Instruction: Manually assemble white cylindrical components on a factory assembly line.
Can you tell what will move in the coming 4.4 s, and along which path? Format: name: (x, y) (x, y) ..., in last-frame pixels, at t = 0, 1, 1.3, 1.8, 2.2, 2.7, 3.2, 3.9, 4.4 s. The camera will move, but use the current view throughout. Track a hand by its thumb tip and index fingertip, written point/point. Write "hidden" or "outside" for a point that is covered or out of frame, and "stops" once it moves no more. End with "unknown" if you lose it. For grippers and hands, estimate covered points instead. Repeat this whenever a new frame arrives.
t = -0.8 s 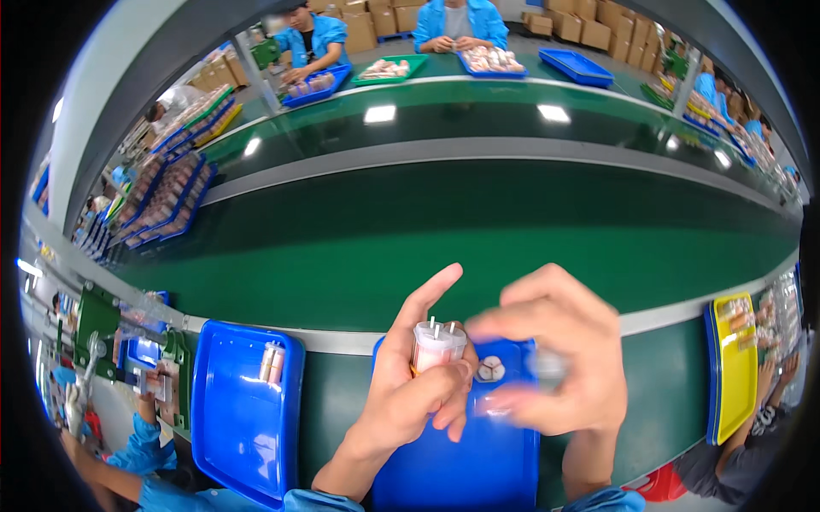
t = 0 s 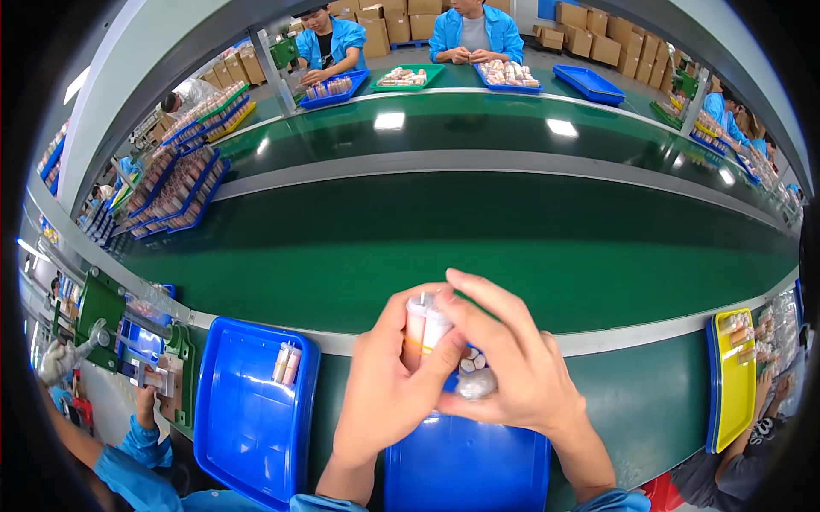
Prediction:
white tube bundle with yellow rubber band: (427, 333) (498, 323) (486, 298) (496, 299) (500, 328) (438, 404) (533, 261) (463, 313) (477, 336)
white tube bundle with yellow rubber band: hidden (359, 286) (359, 286) (359, 286) (420, 271) (335, 256) (407, 316) hidden hidden
small plastic-wrapped hand tool: (477, 381) (536, 303) (548, 327) (555, 327) (551, 360) (438, 413) (556, 318) (538, 345) (545, 389)
left hand: (468, 337)/(443, 293) (502, 365)/(454, 283) (472, 358)/(446, 259) (418, 265)/(418, 243) (425, 281)/(410, 252) (381, 279)/(371, 230) (402, 333)/(403, 313) (416, 277)/(475, 292) (440, 283)/(506, 320)
right hand: (433, 386)/(450, 301) (534, 305)/(457, 329) (480, 337)/(493, 292) (485, 345)/(505, 269) (502, 364)/(508, 290) (438, 422)/(439, 404) (578, 255)/(490, 277) (490, 381)/(508, 337) (469, 373)/(507, 296)

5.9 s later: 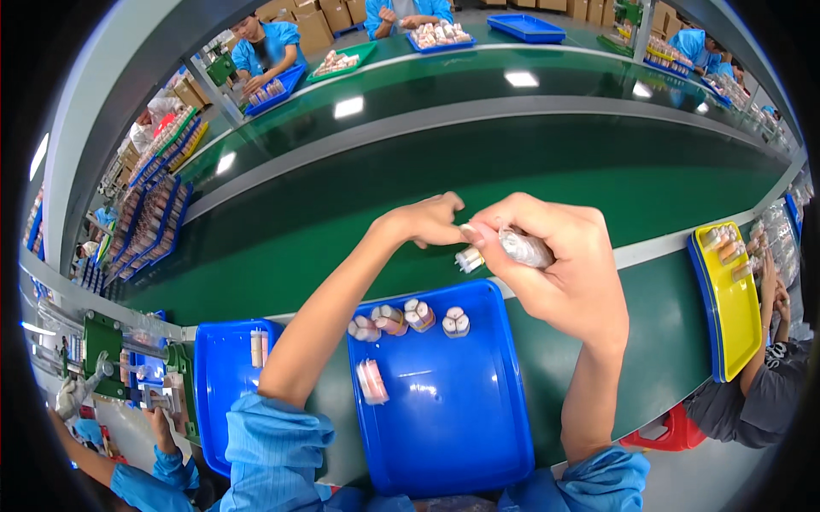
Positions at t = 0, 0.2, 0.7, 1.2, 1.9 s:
white tube bundle with yellow rubber band: (372, 381) (372, 381) (387, 366) (366, 360) (356, 248)
white tube bundle with yellow rubber band: (471, 259) (404, 272) (285, 296) (312, 385) hidden
small plastic-wrapped hand tool: (523, 247) (520, 251) (467, 298) (422, 335) (429, 290)
left hand: (473, 234)/(465, 213) (500, 262)/(507, 241) (318, 298)/(298, 275) (314, 337)/(359, 325) (366, 270)/(388, 240)
right hand: (482, 236)/(481, 230) (467, 252)/(472, 242) (396, 386)/(419, 364) (416, 374)/(362, 338) (373, 303)/(375, 215)

